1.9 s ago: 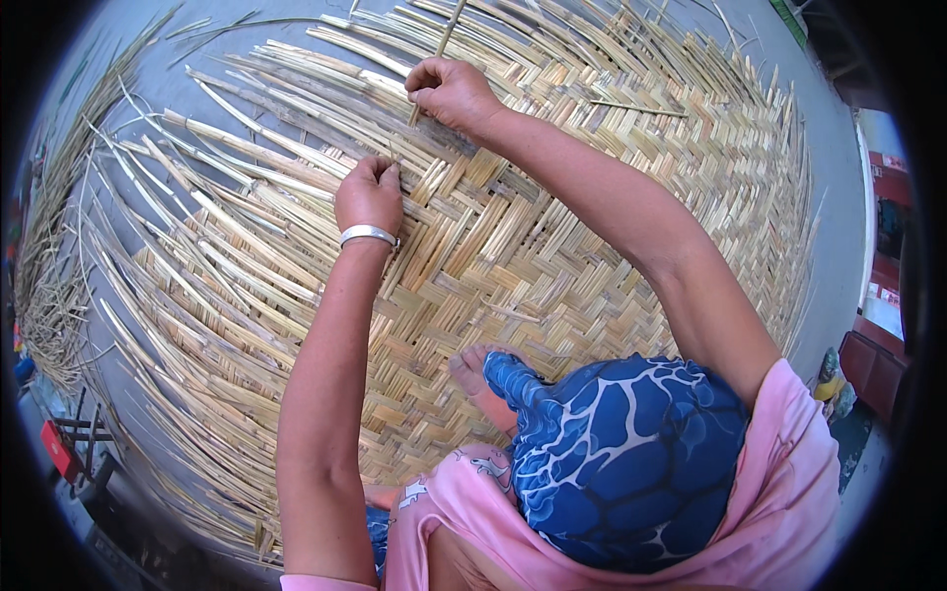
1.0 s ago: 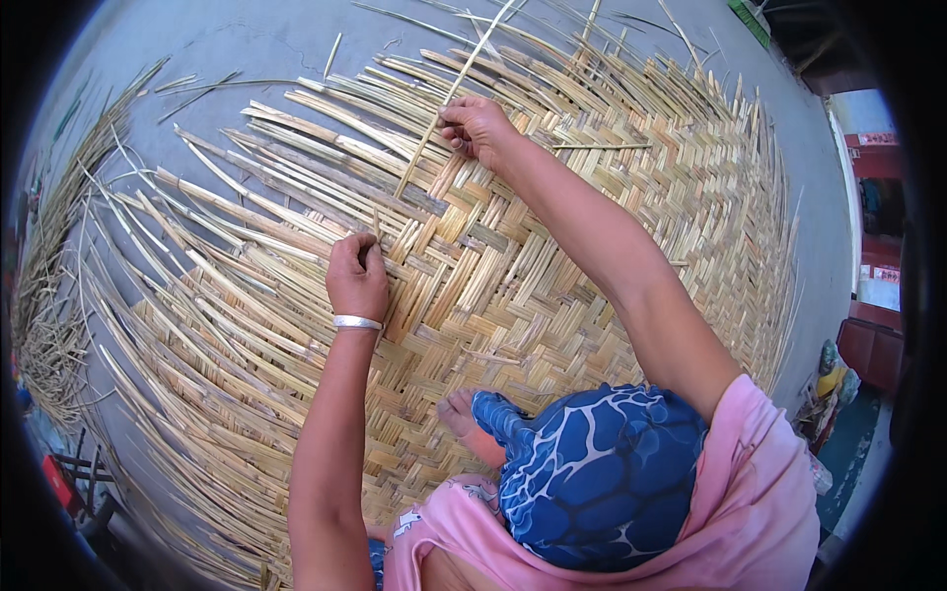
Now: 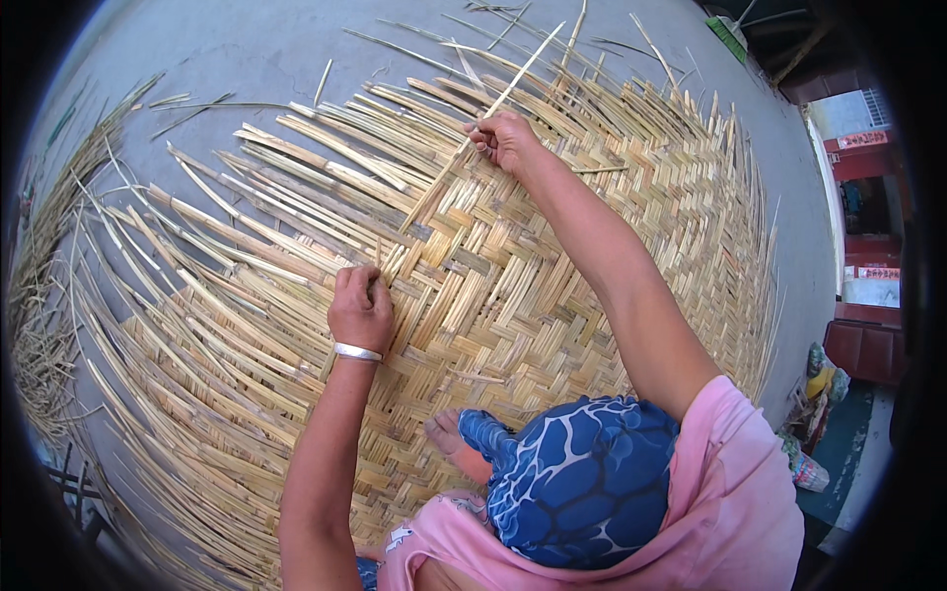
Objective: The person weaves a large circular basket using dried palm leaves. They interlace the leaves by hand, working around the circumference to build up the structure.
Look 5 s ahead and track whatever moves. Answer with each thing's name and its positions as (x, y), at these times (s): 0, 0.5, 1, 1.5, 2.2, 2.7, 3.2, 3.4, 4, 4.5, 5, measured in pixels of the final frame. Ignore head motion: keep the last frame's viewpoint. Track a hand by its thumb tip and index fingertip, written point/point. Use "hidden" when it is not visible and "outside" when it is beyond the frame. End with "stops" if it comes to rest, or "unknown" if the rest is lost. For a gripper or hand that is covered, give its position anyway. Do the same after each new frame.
short thin dried leaf strip: (481, 124) (483, 116) (539, 62) (487, 125) (437, 192) (415, 190) (414, 197) (407, 189) (387, 178) stops
left hand: (379, 278)/(377, 275) (379, 279)/(377, 274) (464, 134)/(460, 123) (471, 88)/(468, 98) (370, 231)/(354, 224) (372, 262)/(364, 262) (340, 223)/(333, 221) (333, 195)/(320, 200) (347, 208)/(341, 205) (351, 232)/(346, 205) (367, 245)/(366, 246)
right hand: (475, 123)/(475, 122) (482, 106)/(486, 107) (495, 96)/(492, 96) (507, 66)/(509, 66) (426, 165)/(425, 165) (405, 172)/(410, 179) (409, 184)/(413, 188) (402, 176)/(403, 174) (372, 181)/(372, 183) (372, 166)/(374, 168) (377, 179)/(381, 181)

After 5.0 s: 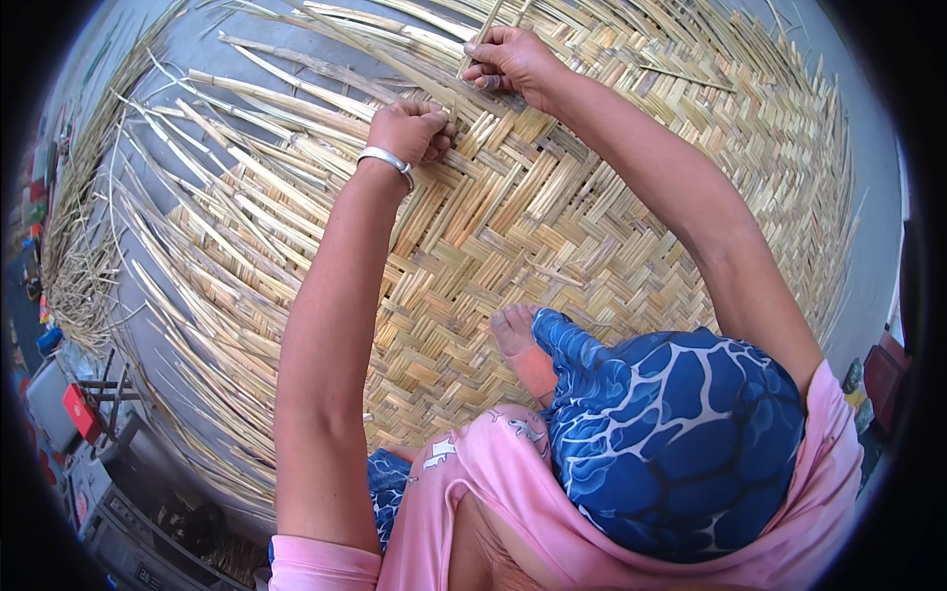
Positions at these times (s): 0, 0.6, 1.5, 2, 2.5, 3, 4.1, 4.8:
short thin dried leaf strip: (484, 30) (521, 47) (435, 102) (435, 102) (435, 102) hidden (537, 36) (522, 14)
left hand: (448, 116)/(447, 117) (462, 132)/(462, 132) (488, 188)/(484, 178) (484, 184)/(474, 178) (487, 190)/(480, 182) (478, 198)/(475, 190) (493, 122)/(485, 104) (512, 72)/(494, 81)
right hand: (464, 47)/(468, 51) (501, 63)/(500, 65) outside outside/(300, 579) outside outside (547, 23)/(552, 40) outside/(515, 9)

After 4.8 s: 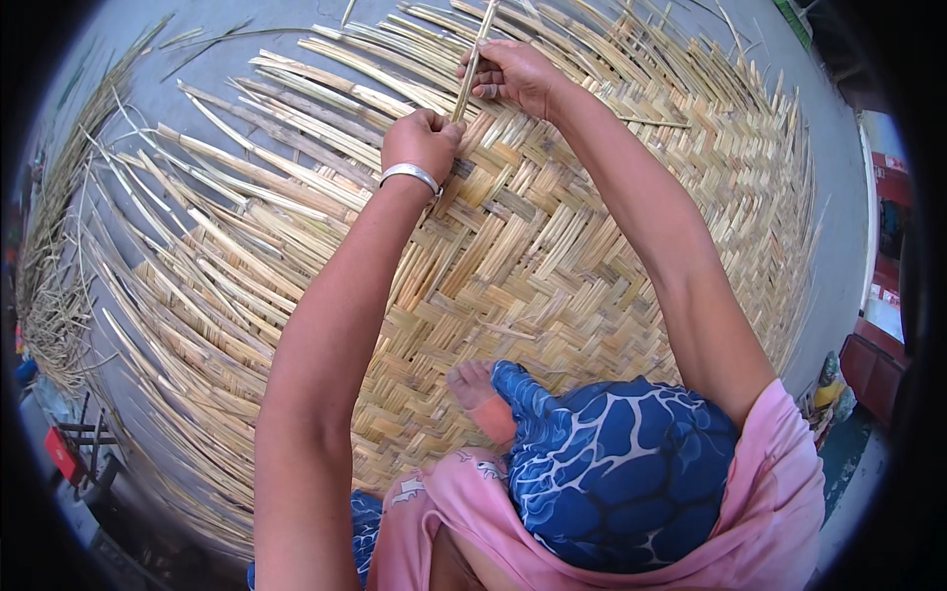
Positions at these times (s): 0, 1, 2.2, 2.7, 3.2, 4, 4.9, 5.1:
short thin dried leaf strip: (473, 62) (414, 63) (452, 74) (500, 72) (508, 66) (463, 48) hidden hidden
left hand: (460, 128)/(443, 136) (443, 119)/(435, 134) (450, 123)/(438, 129) (452, 132)/(450, 130) (499, 86)/(482, 72) (481, 65)/(468, 67) (475, 69)/(470, 74) (466, 77)/(461, 70)
right hand: (476, 44)/(465, 59) (427, 86)/(426, 74) (450, 61)/(448, 55) (493, 79)/(488, 71) (530, 39)/(520, 49) outside/(450, 8) (444, 9)/(432, 23) (441, 27)/(450, 38)

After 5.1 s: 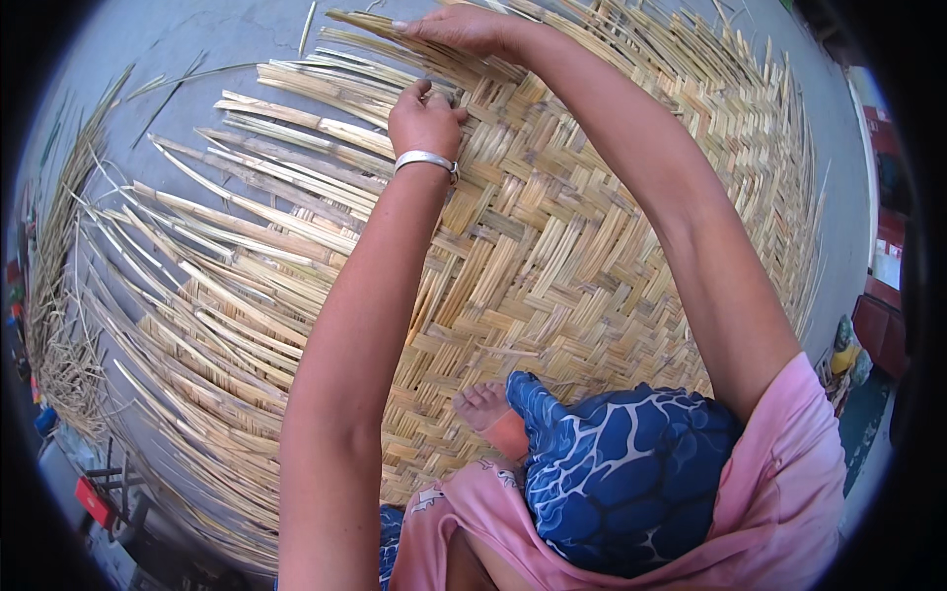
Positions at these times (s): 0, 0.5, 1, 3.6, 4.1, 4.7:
long flat dried leaf strip: hidden hidden hidden outside outside (182, 501)
left hand: (436, 91)/(430, 83) (300, 322)/(301, 311) (310, 527)/(307, 525) unknown
right hand: (400, 43)/(414, 50) (456, 95)/(447, 44) (480, 77)/(440, 34) outside outside (196, 515)/(194, 489)

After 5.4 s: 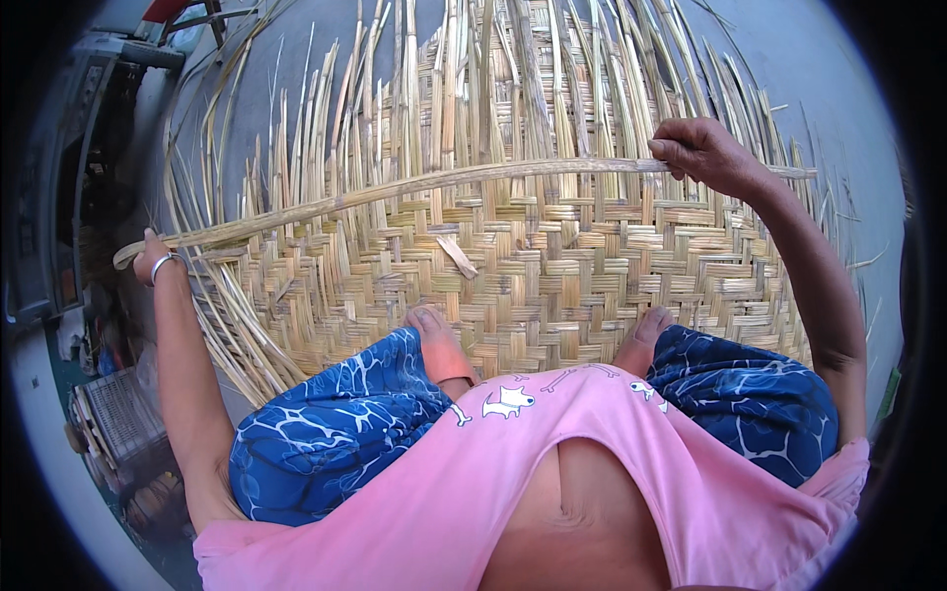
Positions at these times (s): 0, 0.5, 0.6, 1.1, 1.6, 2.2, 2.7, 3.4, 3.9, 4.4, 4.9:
long flat dried leaf strip: (466, 174) (372, 226) (370, 230) (445, 214) (438, 221) (444, 219) (448, 221) (452, 222) (455, 228) (612, 262) (612, 262)
long split dried leaf strip: hidden hidden hidden hidden hidden hidden hidden hidden (264, 408) (353, 49) outside
left hand: (148, 228)/(154, 241) (134, 224)/(141, 231) (164, 233)/(175, 241) (313, 360)/(306, 369) (287, 365)/(297, 360) (293, 373)/(292, 378) (292, 386)/(286, 393) (298, 394)/(311, 403) (266, 394)/(275, 401) outside unknown
right hand: (652, 142)/(663, 159) (677, 217)/(697, 215) (688, 224)/(704, 223) (706, 238)/(712, 233) (686, 243)/(691, 239) (689, 243)/(692, 239) (689, 244)/(693, 240) (691, 243)/(695, 241) (690, 244)/(693, 242) (516, 171)/(508, 133) (649, 55)/(641, 67)

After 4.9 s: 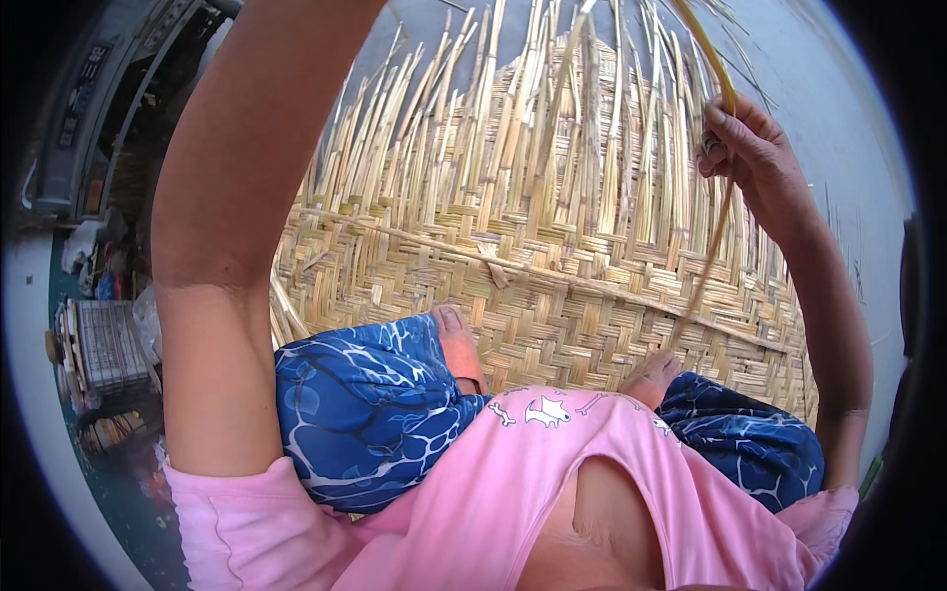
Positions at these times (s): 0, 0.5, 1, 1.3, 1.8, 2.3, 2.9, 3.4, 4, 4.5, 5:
long split dried leaf strip: (713, 62) (632, 163) (640, 189) (660, 206) (676, 235) (671, 235) (689, 222) (695, 232) (698, 243) (702, 242) (726, 261)
right hand: (710, 114)/(701, 123) (697, 203)/(695, 201) (675, 208)/(681, 193) (668, 240)/(651, 228) (700, 226)/(682, 225) (710, 221)/(691, 237) (746, 222)/(732, 224) (715, 228)/(697, 233) (719, 227)/(706, 235) (723, 233)/(705, 221) (747, 249)/(724, 231)

